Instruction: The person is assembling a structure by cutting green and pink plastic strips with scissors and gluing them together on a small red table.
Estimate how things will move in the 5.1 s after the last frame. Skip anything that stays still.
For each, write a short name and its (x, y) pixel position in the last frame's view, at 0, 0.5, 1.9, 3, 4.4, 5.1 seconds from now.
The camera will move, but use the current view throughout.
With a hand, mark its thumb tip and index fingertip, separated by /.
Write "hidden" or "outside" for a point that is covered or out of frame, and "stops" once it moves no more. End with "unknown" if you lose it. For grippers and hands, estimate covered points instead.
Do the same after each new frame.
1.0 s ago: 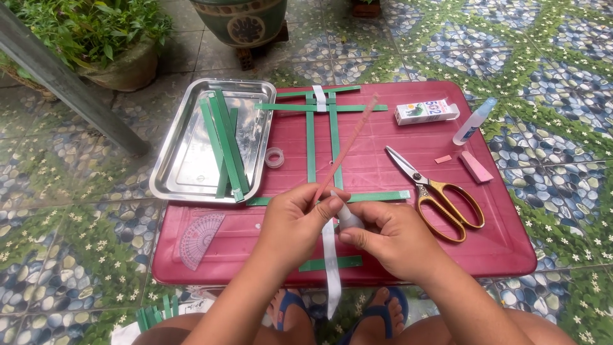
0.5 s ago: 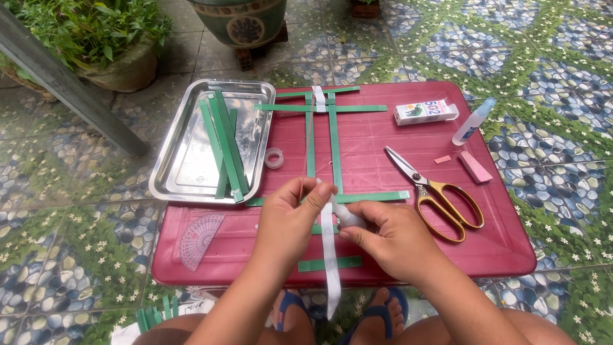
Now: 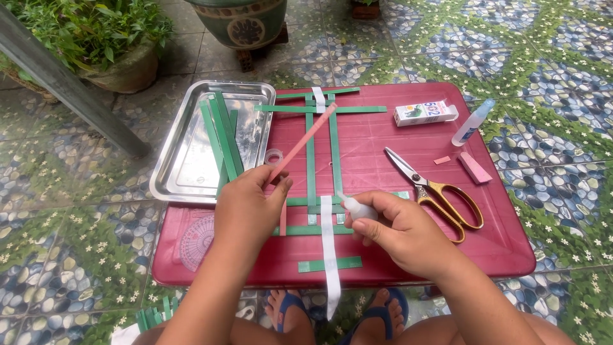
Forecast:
long pink plastic strip: (301, 144) (314, 153) (291, 134) (274, 137) (277, 140) (279, 141)
small white glue bottle: (359, 209) (368, 201) (425, 196) (406, 220) (402, 224) (401, 224)
left hand: (289, 181)/(286, 178) (290, 185)/(287, 180) (290, 179)/(309, 172) (281, 172)/(294, 165) (283, 174)/(296, 166) (285, 175)/(297, 169)
right hand: (356, 221)/(346, 209) (369, 220)/(353, 208) (425, 210)/(414, 202) (414, 228)/(409, 223) stops

